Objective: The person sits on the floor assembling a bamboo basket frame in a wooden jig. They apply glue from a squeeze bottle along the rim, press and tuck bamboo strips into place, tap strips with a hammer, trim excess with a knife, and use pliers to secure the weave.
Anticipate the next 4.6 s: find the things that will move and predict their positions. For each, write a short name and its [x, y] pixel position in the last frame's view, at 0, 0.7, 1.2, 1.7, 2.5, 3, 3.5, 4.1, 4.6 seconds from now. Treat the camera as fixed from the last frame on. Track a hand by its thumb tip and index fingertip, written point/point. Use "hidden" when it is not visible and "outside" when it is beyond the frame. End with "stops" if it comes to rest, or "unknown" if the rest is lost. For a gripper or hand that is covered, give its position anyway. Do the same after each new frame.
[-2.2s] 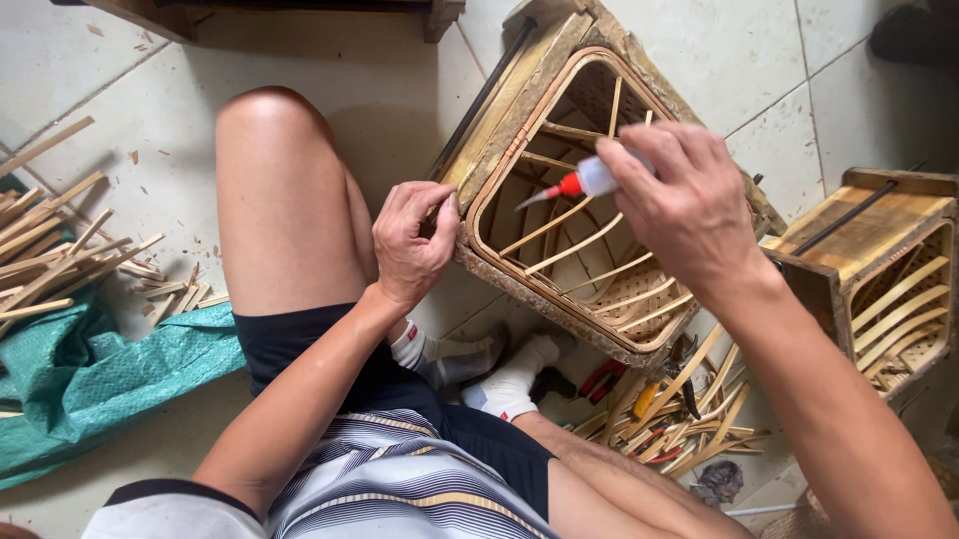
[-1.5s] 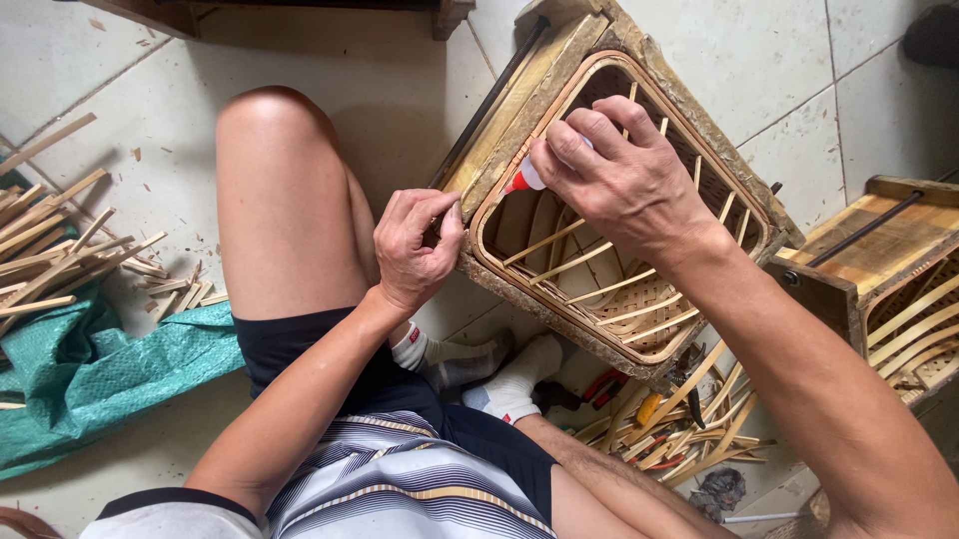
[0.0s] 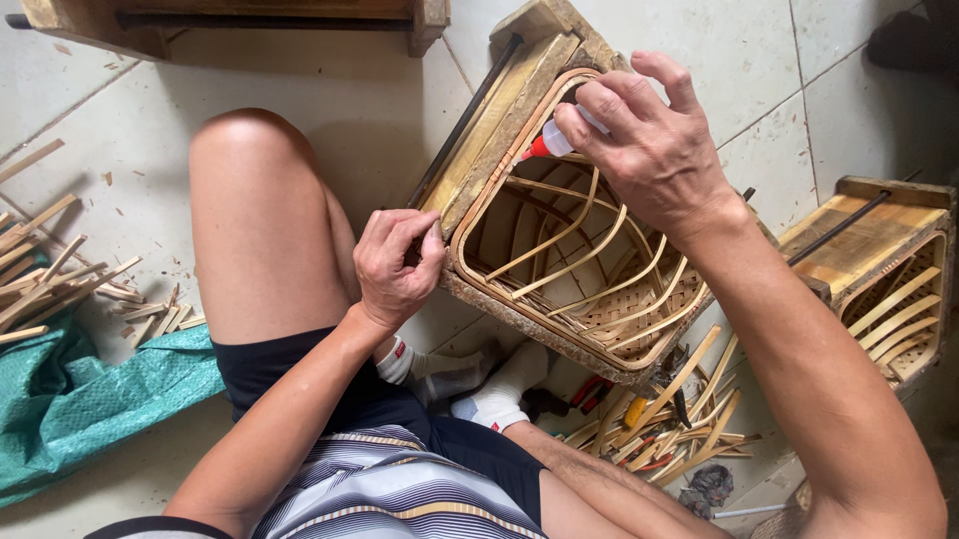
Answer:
glue squeeze bottle with red cap: [560, 136] [612, 87] [751, 110] [695, 174] [681, 162] [713, 200] [805, 274] [785, 313] [766, 284]
wooden jig with bamboo basket frame: [577, 210] [578, 209] [583, 220] [577, 222] [573, 220] [562, 224] [563, 227] [552, 233] [552, 233]
left hand: [432, 226]/[433, 213] [430, 228]/[432, 216] [413, 223]/[415, 205] [527, 142]/[524, 84] [520, 139]/[516, 81] [517, 138]/[516, 81] [514, 141]/[515, 88] [506, 375]/[507, 368] [505, 353]/[502, 356]
right hand: [582, 125]/[571, 115] [636, 74]/[628, 66] [728, 136]/[765, 90] [666, 197]/[697, 160] [658, 181]/[682, 151] [685, 211]/[714, 183] [756, 282]/[792, 254] [740, 305]/[772, 289] [727, 274]/[758, 261]

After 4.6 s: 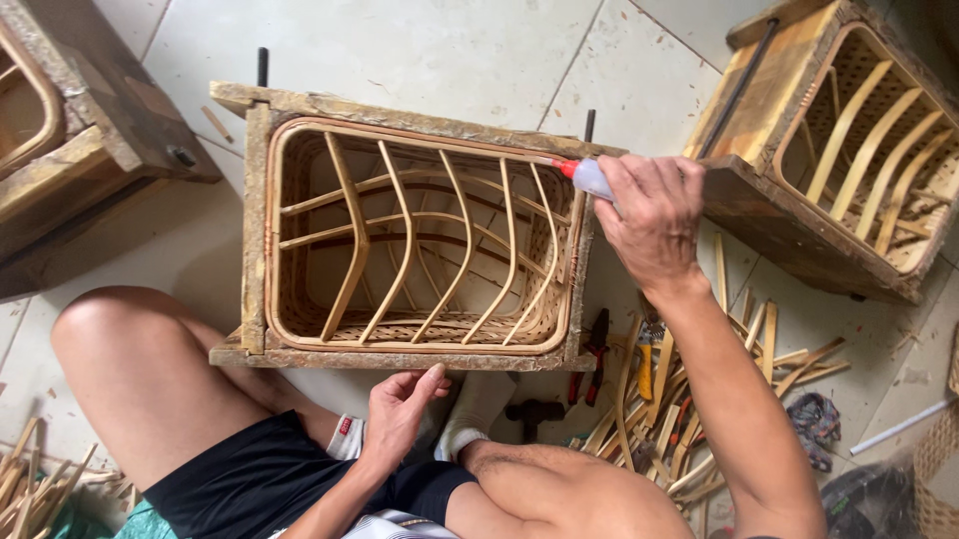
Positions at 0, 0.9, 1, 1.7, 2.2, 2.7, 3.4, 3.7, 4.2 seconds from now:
glue squeeze bottle with red cap: [592, 178] [638, 342] [634, 347] hidden hidden hidden [574, 304] stops
wooden jig with bamboo basket frame: [420, 240] [412, 239] [411, 232] [447, 201] [438, 226] [421, 226] [383, 192] [341, 161] [386, 189]
wooden jig with bamboo basket frame: [75, 135] [75, 135] [75, 135] [75, 135] hidden hidden outside outside hidden
left hand: [434, 373]/[444, 376] [359, 344]/[364, 347] [355, 340]/[361, 345] outside unknown
right hand: [595, 186]/[601, 157] [625, 336]/[632, 320] [623, 342]/[631, 328] [573, 289]/[599, 268] [545, 394]/[556, 368] [522, 390]/[536, 367] [458, 397]/[463, 352] [530, 312]/[542, 277] [505, 342]/[515, 325]

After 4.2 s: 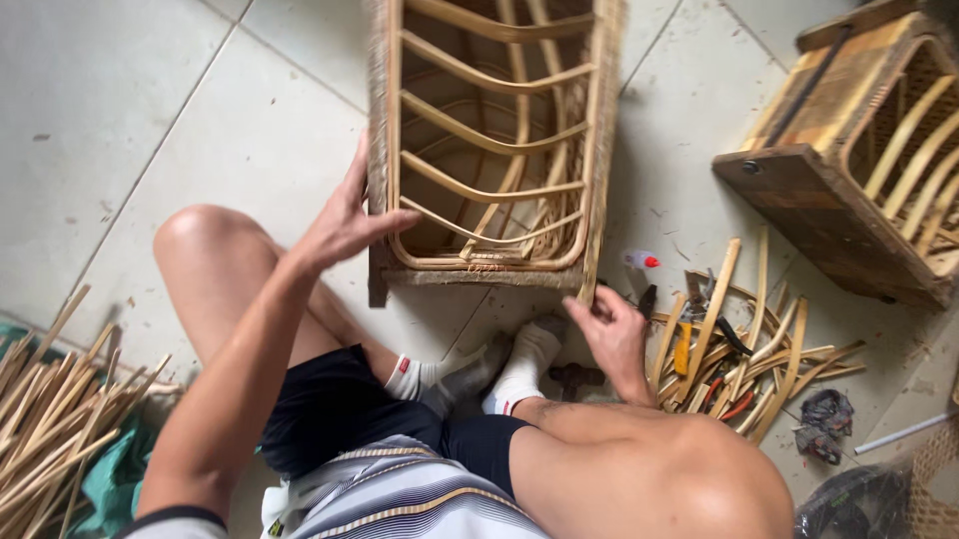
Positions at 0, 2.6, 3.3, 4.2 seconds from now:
wooden jig with bamboo basket frame: [491, 135] [483, 186] stops
left hand: [428, 213]/[375, 107] [175, 328]/[170, 285] [447, 302]/[491, 284] [465, 326]/[483, 306]
right hand: [573, 300]/[582, 285] [564, 434]/[573, 424] [586, 421]/[585, 416] [611, 365]/[610, 363]

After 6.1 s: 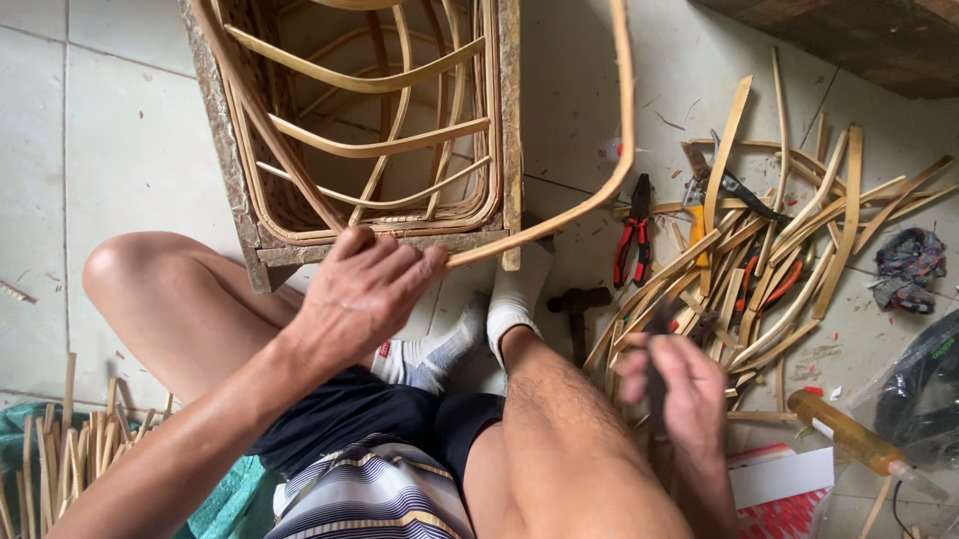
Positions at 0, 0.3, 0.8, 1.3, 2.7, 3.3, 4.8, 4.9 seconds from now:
long bent bamboo rim strip: [479, 253] [479, 266] [452, 307] [433, 325] [404, 281] [58, 294] stops
dark-bladed knife: [656, 367] [558, 331] [530, 355] [544, 353] [582, 251] stops
left hand: [423, 276]/[441, 242] [411, 303]/[446, 247] [362, 338]/[405, 297] [327, 376]/[365, 327] [305, 317]/[319, 282] [186, 303]/[141, 275] [447, 287]/[441, 267] [450, 288]/[444, 266]
right hand: [665, 341]/[640, 332] [541, 302]/[520, 254] [519, 329]/[486, 305] [530, 328]/[497, 318] [799, 217]/[783, 193] [449, 225]/[443, 211] [471, 226]/[462, 213] [471, 227]/[462, 215]

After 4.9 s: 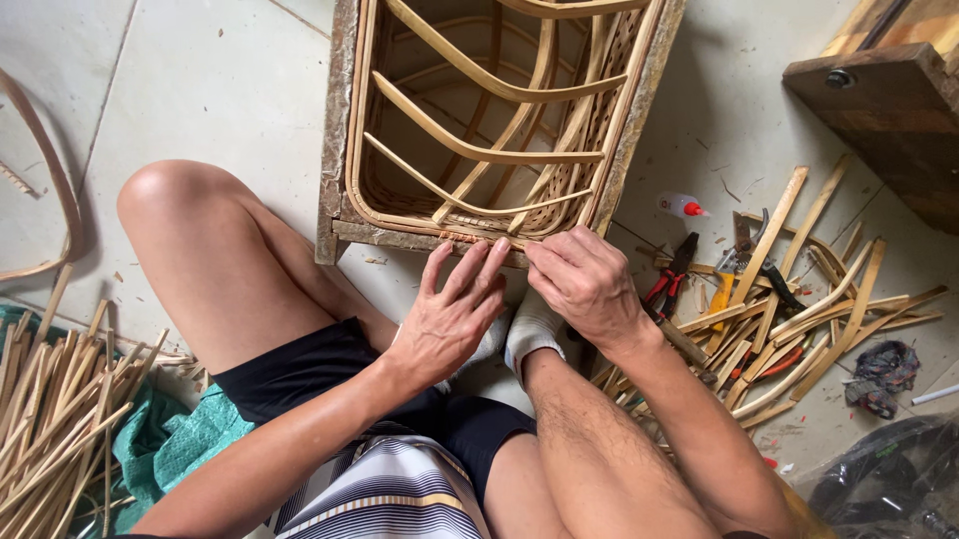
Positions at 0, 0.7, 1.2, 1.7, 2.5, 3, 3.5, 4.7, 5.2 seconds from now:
glue squeeze bottle with red cap: [679, 205] [679, 205] [679, 205] [679, 205] [679, 205] [679, 205] [674, 208] [601, 258] [585, 261]
left hand: [493, 310]/[492, 287] [494, 308]/[498, 281] [488, 316]/[506, 276] [498, 322]/[522, 281] [502, 303]/[534, 251] [498, 294]/[532, 244] [516, 296]/[530, 250] [531, 292]/[547, 254] [532, 290]/[544, 251]
right hand: [535, 261]/[532, 249] [539, 259]/[536, 247] [561, 261]/[552, 247] [572, 270]/[566, 246] [554, 250]/[547, 245] [639, 256]/[636, 241] [659, 190]/[698, 177] [616, 277]/[612, 236] [597, 279]/[593, 239]

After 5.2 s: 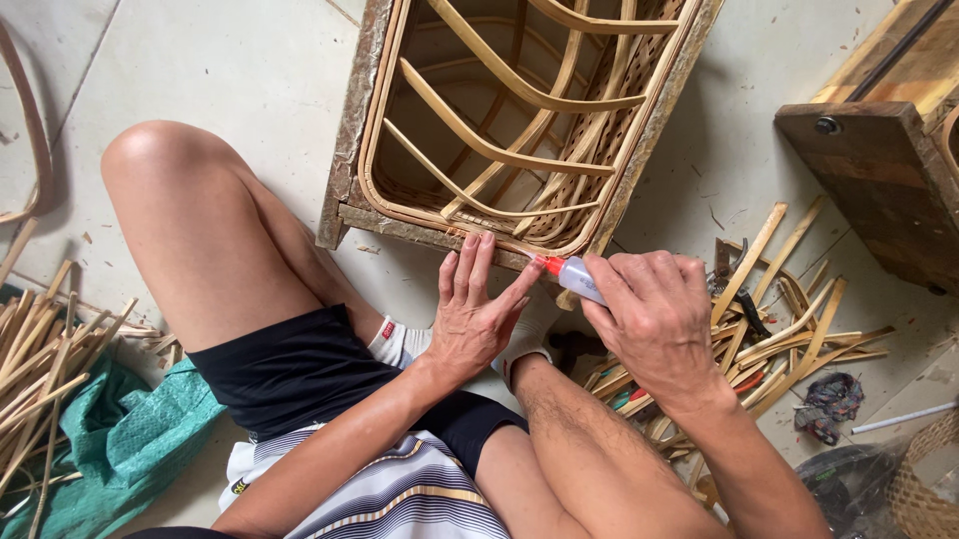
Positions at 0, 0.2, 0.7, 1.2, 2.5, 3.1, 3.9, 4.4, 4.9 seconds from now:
glue squeeze bottle with red cap: [580, 277] [581, 281] [599, 292] [619, 284] [650, 201] stops
dark-bladed knife: [609, 317] [609, 317] [609, 317] [609, 317] [609, 325] [655, 345] [559, 296] [562, 279] [572, 282]
left hand: [520, 298]/[538, 262] [521, 300]/[538, 263] [515, 310]/[515, 258] [516, 312]/[535, 262] [446, 266]/[483, 252] [493, 261]/[521, 234] [495, 272]/[541, 233] stops
right hand: [588, 295]/[590, 257] [590, 295]/[597, 261] [604, 310]/[612, 275] [629, 298]/[633, 267] [607, 322]/[624, 309] [620, 356]/[661, 337] [543, 319]/[565, 283] [540, 302]/[566, 270] [551, 296]/[577, 263]

